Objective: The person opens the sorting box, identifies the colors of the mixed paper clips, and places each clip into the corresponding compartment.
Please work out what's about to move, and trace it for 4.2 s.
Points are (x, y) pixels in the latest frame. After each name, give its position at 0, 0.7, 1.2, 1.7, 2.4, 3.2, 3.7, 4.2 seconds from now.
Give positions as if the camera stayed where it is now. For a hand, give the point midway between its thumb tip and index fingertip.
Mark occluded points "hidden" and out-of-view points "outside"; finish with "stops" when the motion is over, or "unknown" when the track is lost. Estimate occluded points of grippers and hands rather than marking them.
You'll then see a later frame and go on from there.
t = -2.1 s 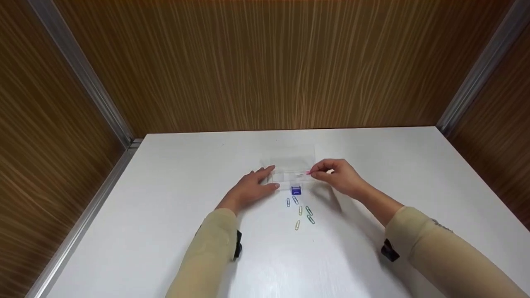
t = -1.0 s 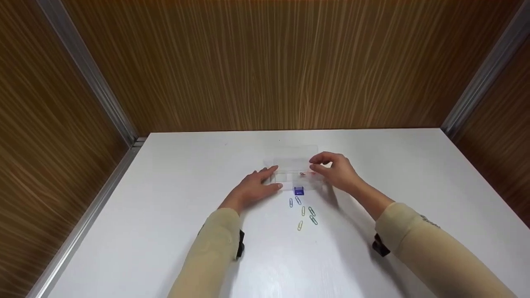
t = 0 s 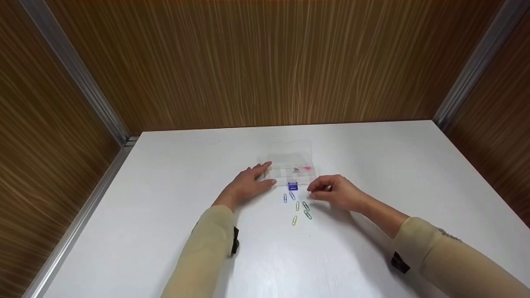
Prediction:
right hand: (314, 192) (311, 201) (309, 204) (312, 205) (310, 203) (312, 205) (314, 206) (312, 199)

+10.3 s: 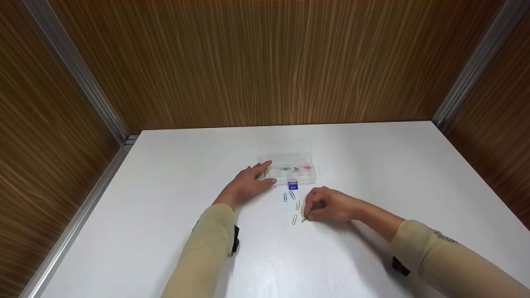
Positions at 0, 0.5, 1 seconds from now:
green paper clip: (306, 219) (303, 216) (300, 198)
right hand: (312, 215) (311, 212) (309, 194)

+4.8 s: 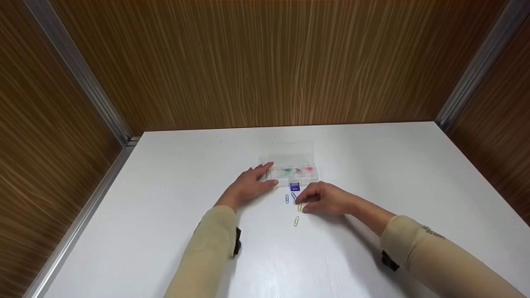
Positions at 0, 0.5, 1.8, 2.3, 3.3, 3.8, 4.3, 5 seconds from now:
yellow paper clip: (300, 207) (300, 207) (300, 210) (300, 209) (303, 199) (309, 176) (305, 170) (304, 172)
right hand: (304, 205) (305, 206) (307, 208) (307, 206) (310, 194) (315, 174) stops

